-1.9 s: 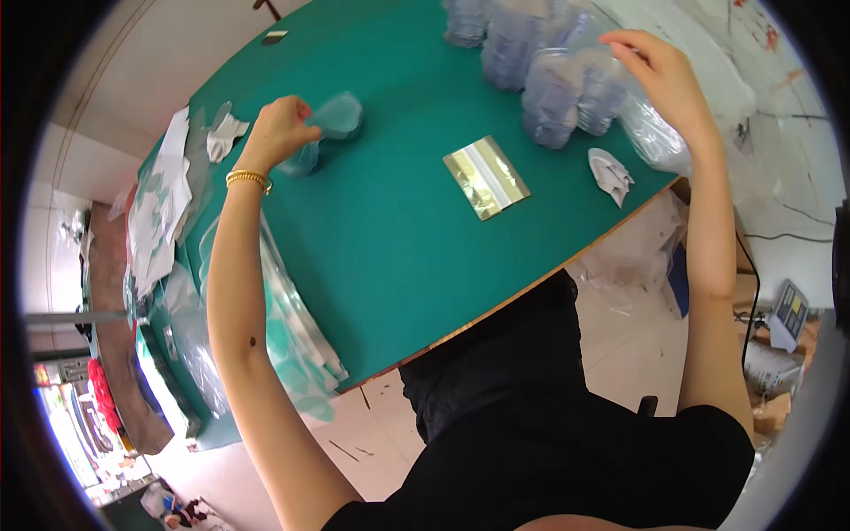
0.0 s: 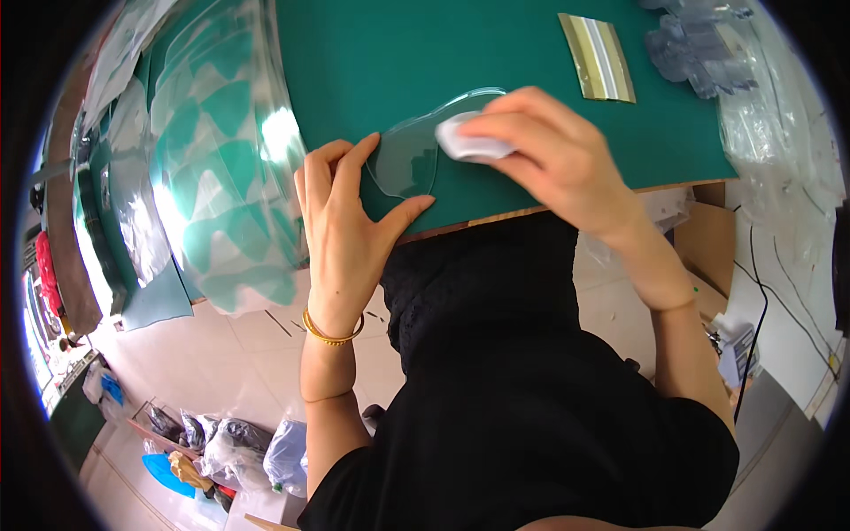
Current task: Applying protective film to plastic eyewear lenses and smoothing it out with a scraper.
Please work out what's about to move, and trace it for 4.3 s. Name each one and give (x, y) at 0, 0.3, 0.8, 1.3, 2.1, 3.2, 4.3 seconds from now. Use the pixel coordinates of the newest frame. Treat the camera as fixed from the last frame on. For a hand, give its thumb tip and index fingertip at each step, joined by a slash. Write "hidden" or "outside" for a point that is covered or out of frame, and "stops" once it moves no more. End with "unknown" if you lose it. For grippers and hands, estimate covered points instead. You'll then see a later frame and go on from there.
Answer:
small white wiping cloth: (467, 137) (420, 126) (408, 184) (392, 158) (460, 116) (696, 131) (696, 131)
clear plastic backing sheet: hidden hidden hidden hidden hidden (238, 143) (150, 180)
left hand: (417, 202)/(371, 142) (416, 201)/(378, 142) (419, 200)/(374, 137) (419, 203)/(374, 134) (421, 206)/(380, 137) (157, 191)/(164, 179) (114, 208)/(108, 205)
right hand: (503, 150)/(492, 128) (443, 150)/(431, 138) (437, 177)/(430, 172) (420, 164)/(413, 156) (461, 131)/(476, 117) (259, 47)/(216, 35) unknown

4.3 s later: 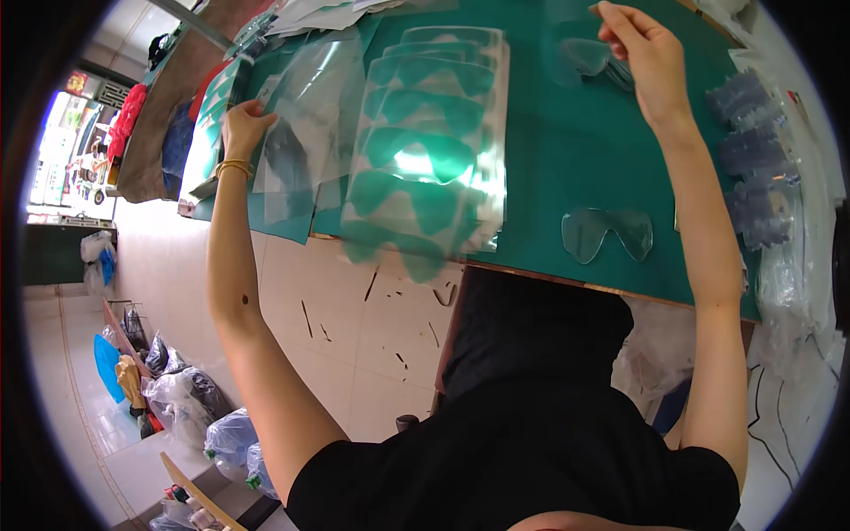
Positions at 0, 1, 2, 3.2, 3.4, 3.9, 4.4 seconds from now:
shiny gold rectangular scraper: (690, 206) (690, 206) (690, 206) (690, 206) (690, 206) (690, 206) (648, 215)
lens-shaped protective film: (571, 33) (640, 322) (610, 227) (610, 228) (610, 228) (605, 230) (604, 222)
left hand: (268, 107)/(262, 100) (597, 333)/(595, 317) (556, 239)/(542, 194) (557, 236)/(542, 194) (556, 236)/(543, 195) (560, 226)/(549, 190) (563, 222)/(555, 194)
right hand: (609, 5)/(601, 23) (694, 305)/(672, 285) (649, 238)/(651, 251) (648, 239)/(651, 252) (646, 239)/(649, 252) (698, 207)/(720, 204) (657, 226)/(675, 207)

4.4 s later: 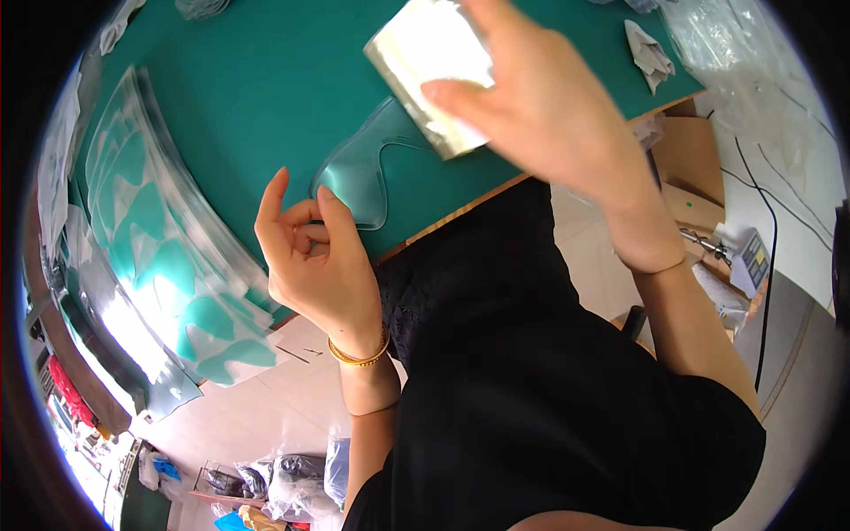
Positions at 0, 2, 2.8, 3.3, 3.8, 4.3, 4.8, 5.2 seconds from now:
shiny gold rectangular scraper: (432, 73) (343, 104) (339, 145) (521, 19) stops
small white wiping cloth: (648, 54) (648, 54) (648, 54) (648, 54) (648, 54) (648, 54) (624, 42) (348, 136)
clear goggle lens: (377, 137) (377, 137) (377, 137) (374, 140) outside outside stops
clear goggle lens: hidden hidden hidden hidden outside (425, 119) (384, 141) (384, 141)
lens-shaped protective film: (377, 137) (350, 179) hidden hidden hidden hidden hidden hidden
left hand: (323, 197)/(284, 180) (328, 235)/(265, 208) (341, 256)/(290, 223) (358, 169)/(340, 139) outside (207, 36)/outside (383, 232)/(308, 175) (376, 221)/(314, 178)
right hand: (449, 87)/(466, 31) (358, 124)/(358, 68) (352, 159)/(352, 90) outside unknown

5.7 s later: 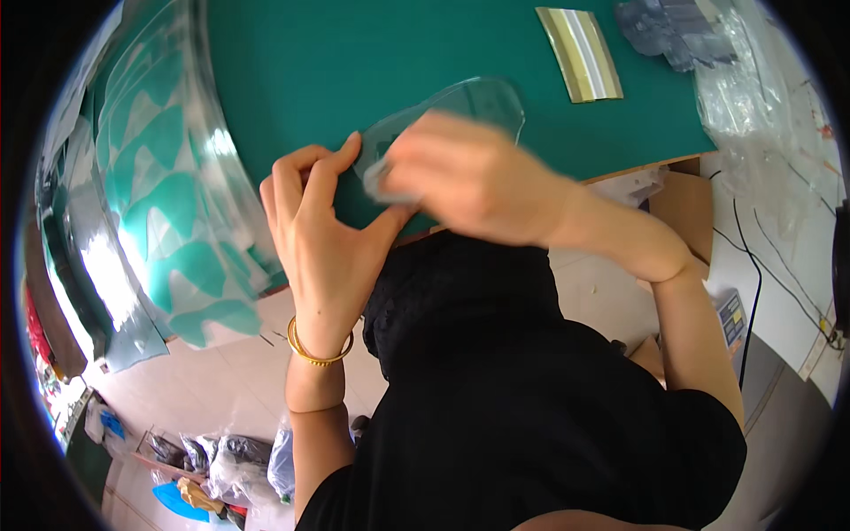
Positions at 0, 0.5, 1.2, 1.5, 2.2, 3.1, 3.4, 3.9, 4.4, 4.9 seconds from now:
small white wiping cloth: (385, 181) (476, 126) (667, 120) stops
lens-shaped protective film: hidden hidden hidden hidden (183, 271) (201, 266) (442, 286) (488, 227) (439, 129) (438, 126)
clear sheet of lens-shaped film cutouts: (170, 192) (170, 192) (170, 192) (196, 206) (163, 195) (171, 207) (167, 178) stops
left hand: (396, 202)/(355, 147) (399, 209)/(353, 149) (335, 263)/(297, 228) (183, 326)/(168, 317) (200, 323)/(203, 316) (189, 384)/(171, 301) (358, 316)/(335, 296) (433, 255)/(413, 242) (379, 196)/(339, 161) (370, 189)/(318, 159)
right hand: (411, 188)/(406, 181) (478, 139)/(489, 125) (684, 87)/(692, 69) (304, 189)/(270, 173) (201, 333)/(196, 308) (266, 316)/(258, 338) (522, 270)/(521, 165) (565, 177)/(574, 173) (522, 110)/(525, 127) (513, 108)/(519, 125)

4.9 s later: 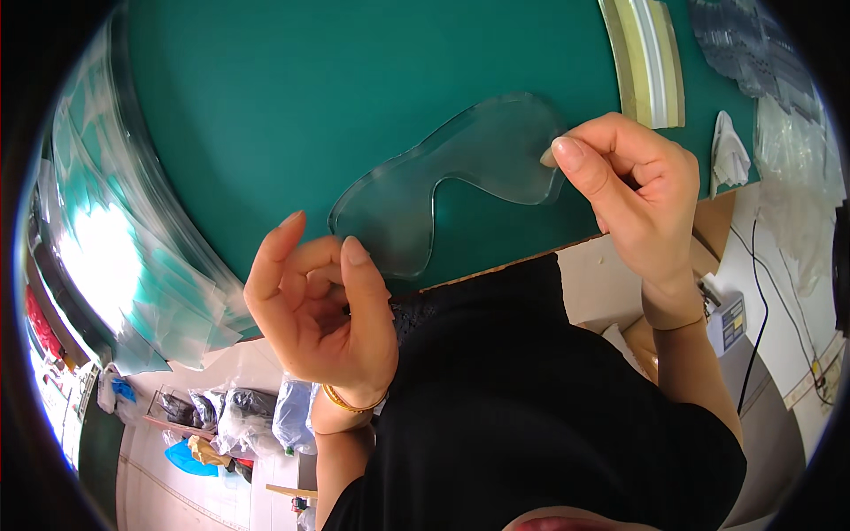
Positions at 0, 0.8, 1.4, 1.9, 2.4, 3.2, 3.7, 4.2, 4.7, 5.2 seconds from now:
shiny gold rectangular scraper: (645, 60) (645, 60) (645, 60) (645, 60) (510, 101) (561, 102) (511, 76) (455, 85) (416, 87) (392, 87)
lens-shaped protective film: (445, 165) (441, 164) (440, 166) (449, 161) (432, 154) (447, 139) (441, 150) (425, 175) (400, 188) (399, 184)
left hand: (355, 245)/(283, 214) (351, 246)/(274, 216) (352, 244)/(275, 214) (351, 234)/(273, 201) (363, 218)/(294, 181) (358, 215)/(286, 175) (354, 224)/(278, 186) (340, 246)/(251, 214) (349, 272)/(277, 229) (362, 274)/(296, 229)

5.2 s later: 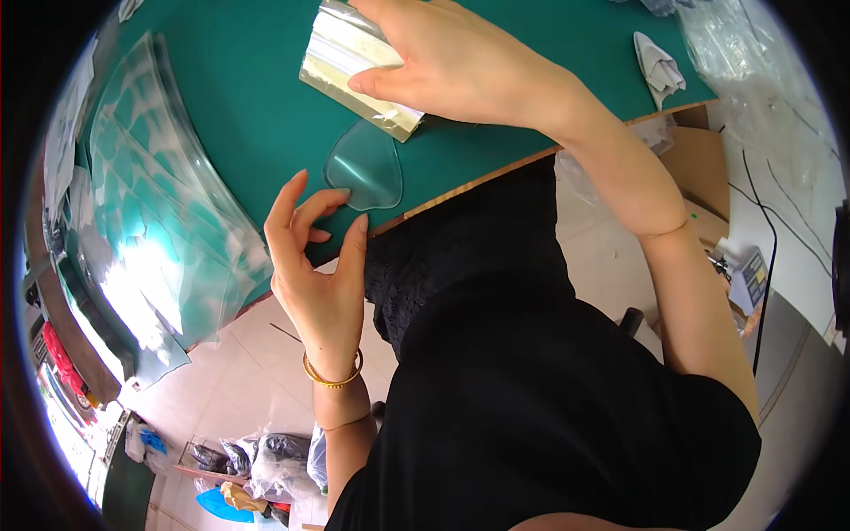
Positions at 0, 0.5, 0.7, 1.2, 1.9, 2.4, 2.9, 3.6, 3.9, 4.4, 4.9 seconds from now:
shiny gold rectangular scraper: (361, 69) (338, 161) (392, 65) outside (515, 1) stops
small white wiping cloth: (659, 68) (659, 68) (659, 68) (659, 68) (659, 68) (659, 68) (633, 63) (343, 159) (323, 193) (395, 68) (653, 67)
clear goggle lens: (376, 133) (376, 133) (376, 133) (384, 104) outside hidden hidden hidden hidden hidden hidden
clear goggle lens: hidden hidden hidden hidden outside (440, 83) (379, 114) stops
left hand: (359, 221)/(304, 177) (355, 224)/(311, 195) (329, 238)/(308, 222) (380, 130)/(357, 98) unknown
right hand: (357, 77)/(366, 37) (352, 178)/(342, 121) (406, 63)/(419, 23) outside outside (472, 60)/(472, 49) (631, 56)/(624, 36) (368, 160)/(351, 154) (365, 185)/(347, 181) (411, 80)/(418, 69) (659, 43)/(660, 30)

